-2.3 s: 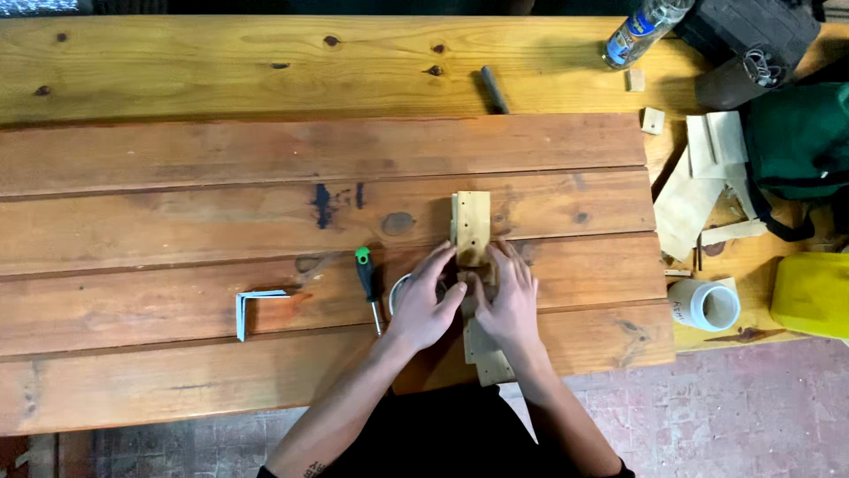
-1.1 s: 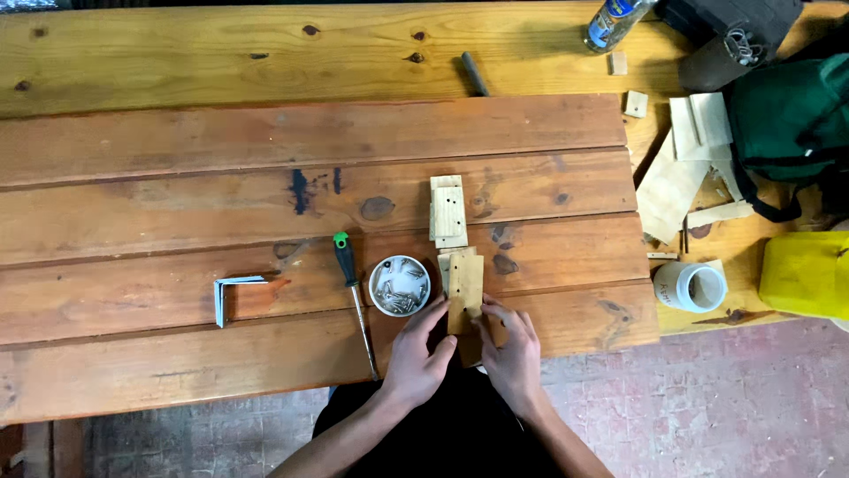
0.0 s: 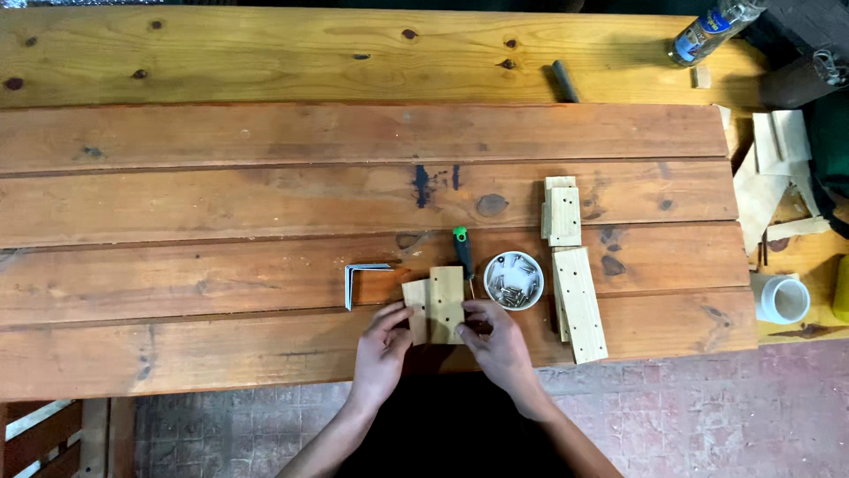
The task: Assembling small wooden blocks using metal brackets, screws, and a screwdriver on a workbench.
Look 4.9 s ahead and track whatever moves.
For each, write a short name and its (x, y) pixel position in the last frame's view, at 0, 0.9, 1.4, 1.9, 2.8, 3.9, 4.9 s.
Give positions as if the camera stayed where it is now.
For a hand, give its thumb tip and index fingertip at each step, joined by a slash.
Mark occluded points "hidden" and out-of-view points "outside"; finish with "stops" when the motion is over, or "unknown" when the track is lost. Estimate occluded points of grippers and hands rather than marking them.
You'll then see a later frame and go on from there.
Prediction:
small yellowish wooden block with holes: (447, 304) (450, 292) (451, 299) (451, 299) (451, 299) (458, 293) (459, 291)
single metal L-bracket: hidden hidden (359, 272) (393, 272) (447, 273) stops
left hand: (405, 332)/(415, 312) (349, 303)/(341, 307) (331, 279)/(333, 278) (435, 261)/(438, 259) (456, 322)/(449, 290) (445, 299)/(448, 287) (455, 293)/(450, 291)
right hand: (458, 328)/(461, 308) (448, 311)/(453, 296) (459, 303)/(460, 294) (445, 301)/(438, 257) (511, 291)/(508, 281) (466, 296)/(466, 298) (470, 261)/(491, 252)

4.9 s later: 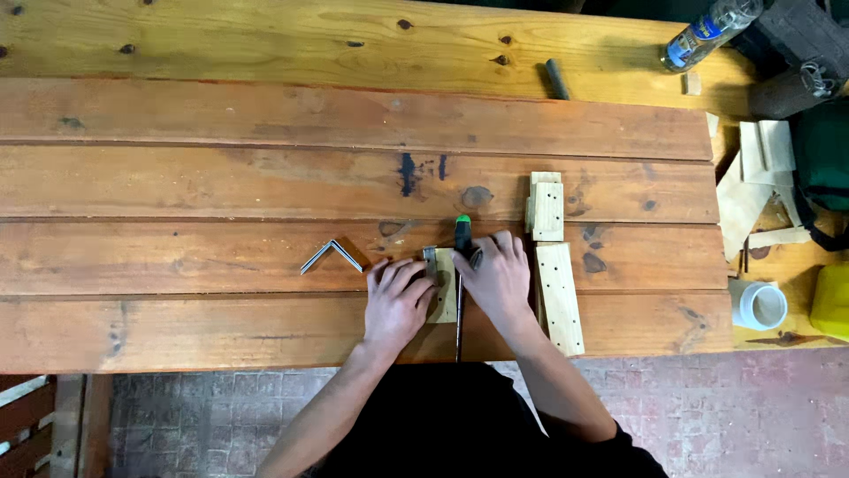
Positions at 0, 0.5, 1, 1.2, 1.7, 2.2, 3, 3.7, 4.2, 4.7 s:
green and black screwdriver: (462, 262) (501, 261) (497, 285) (491, 288) (488, 280) (482, 279) (480, 277) (489, 278) (482, 261) (463, 271)
left hand: (437, 285)/(432, 283) (438, 284)/(434, 280) (436, 285)/(434, 279) (437, 286)/(434, 279) (437, 276)/(433, 270) stops
right hand: (454, 255)/(475, 246) (505, 259)/(512, 253) (478, 291)/(498, 285) (464, 289)/(481, 280) (461, 282)/(449, 273) (453, 280)/(453, 275) (453, 272)/(458, 272) (450, 278)/(446, 273) (445, 269)/(461, 265) (450, 275)/(448, 271)

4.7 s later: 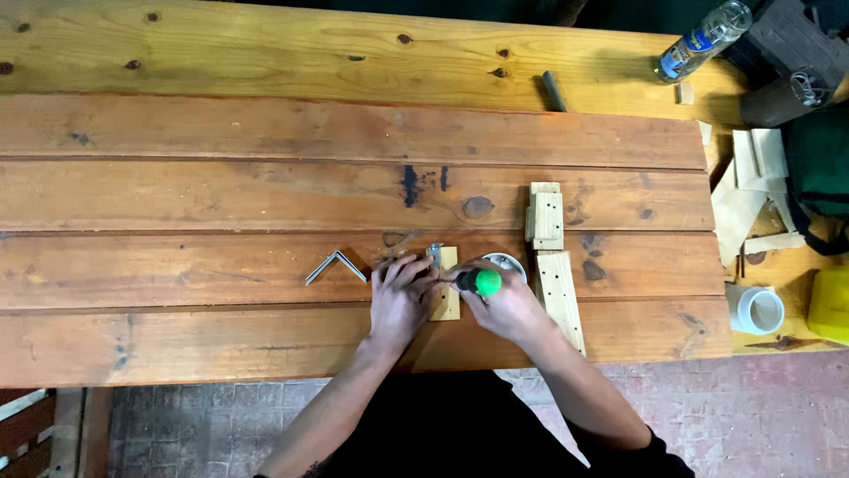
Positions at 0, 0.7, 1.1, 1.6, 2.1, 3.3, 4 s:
single metal L-bracket: (434, 260) (435, 261) (435, 261) (434, 261) (437, 260) (437, 272) (436, 278)
green and black screwdriver: (467, 280) (457, 288) (460, 284) (478, 315) (489, 245) (464, 265) (464, 265)
right hand: (453, 284)/(452, 280) (453, 289)/(443, 284) (447, 288)/(445, 284) (452, 296)/(459, 293) (475, 282)/(486, 278) (489, 274)/(491, 273) (444, 269)/(441, 269)

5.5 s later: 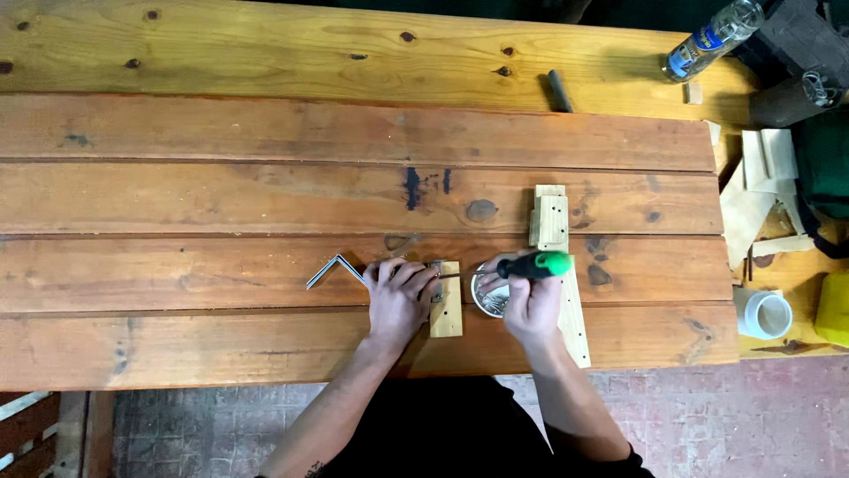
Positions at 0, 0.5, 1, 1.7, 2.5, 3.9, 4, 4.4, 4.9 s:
green and black screwdriver: (507, 268) (497, 279) (490, 273) (480, 279) (480, 275) (484, 273) (481, 272) (488, 264) (487, 277)
right hand: (498, 278)/(493, 266) (482, 297)/(483, 270) (484, 282)/(474, 258) (457, 282)/(460, 279) (451, 276)/(456, 272) (452, 275)/(458, 277) (450, 276)/(457, 271) stops

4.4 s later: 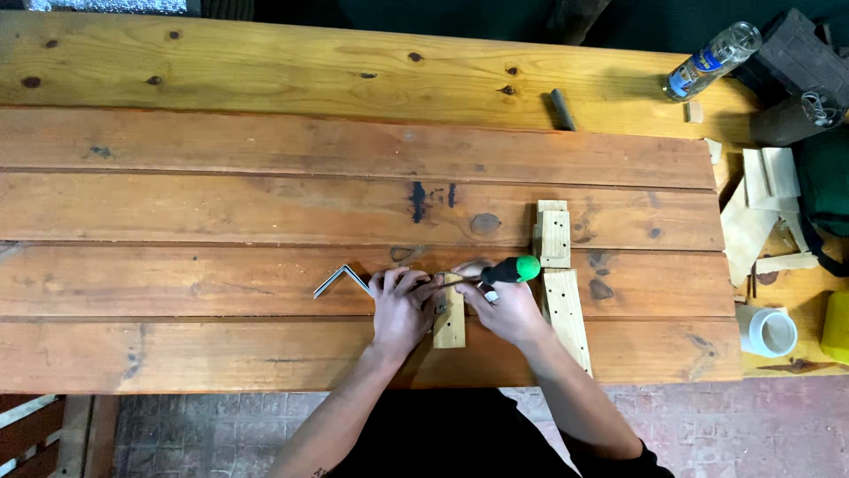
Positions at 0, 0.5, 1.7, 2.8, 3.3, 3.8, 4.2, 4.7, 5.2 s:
small yellowish wooden block with holes: (450, 311) (449, 310) (451, 311) (452, 310) (453, 295) (448, 306) (463, 328) (470, 290) (482, 276)
small pale wooden block with holes: hidden hidden hidden hidden (392, 294) (392, 294) (392, 294) (385, 291) (425, 307)
single metal L-bracket: (439, 295) (439, 294) (441, 295) (444, 289) (443, 289) (463, 313) (481, 334) (487, 316) (475, 310)
green and black screwdriver: (491, 275) (489, 287) (479, 277) (470, 278) stops
left hand: (439, 290)/(440, 285) (437, 291)/(441, 284) (439, 291)/(441, 288) (448, 283)/(444, 282) (462, 320)/(434, 279) (433, 330)/(437, 296) (437, 339)/(458, 316) (420, 327)/(413, 294) (430, 326)/(420, 302)
right hand: (453, 280)/(464, 284) (455, 285)/(465, 281) (449, 279)/(462, 287) (465, 315)/(476, 308) (471, 324)/(475, 317) (498, 284)/(494, 283) (461, 312)/(461, 315) (489, 304)/(482, 305) (480, 291)/(478, 279)

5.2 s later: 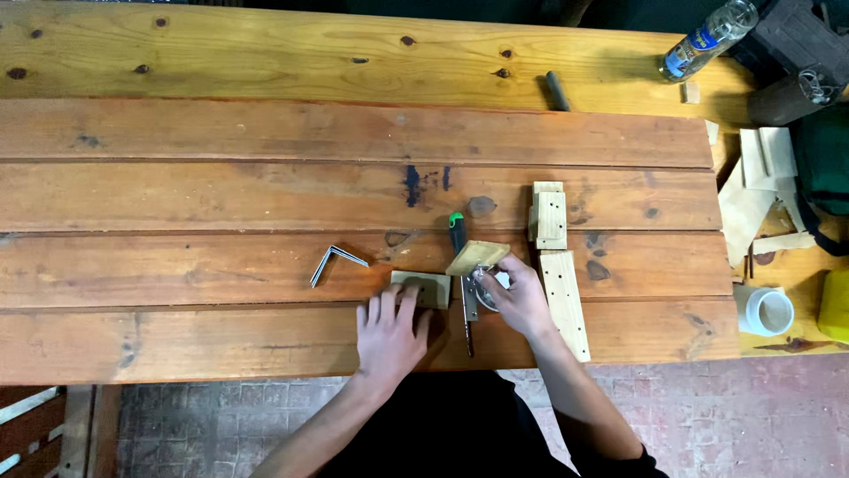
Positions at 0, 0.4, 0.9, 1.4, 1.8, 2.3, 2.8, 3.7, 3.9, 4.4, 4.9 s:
small yellowish wooden block with holes: (478, 258) (476, 258) (476, 254) (470, 253) (466, 249) (440, 246) stops
small pale wooden block with holes: (421, 289) (429, 277) (424, 277) (423, 277) (416, 260) (423, 267) (431, 266) (441, 268) (442, 269) (433, 267) (433, 269)
single metal L-bracket: (471, 292) (458, 283) (458, 282) (454, 281) (454, 275) (442, 271) stops
small metal screw: hidden hidden hidden hidden hidden hidden hidden (490, 289) (479, 287) (450, 287) (447, 285)
left hand: (427, 310)/(416, 285) (434, 312)/(427, 283) (414, 307)/(410, 284) (416, 294)/(405, 280) (433, 307)/(419, 285) (439, 299)/(424, 283) (441, 295)/(440, 278) (444, 287)/(448, 279) (445, 288)/(448, 280) (444, 288)/(443, 284) (450, 292)/(446, 285)
right hand: (476, 273)/(474, 261) (475, 272)/(476, 263) (477, 267)/(475, 257) (469, 265)/(471, 253) (470, 261)/(476, 255) (448, 255)/(453, 246) (454, 256)/(461, 249) (488, 292)/(489, 290) (477, 289)/(475, 286) (458, 287)/(459, 293) (460, 291)/(455, 295)

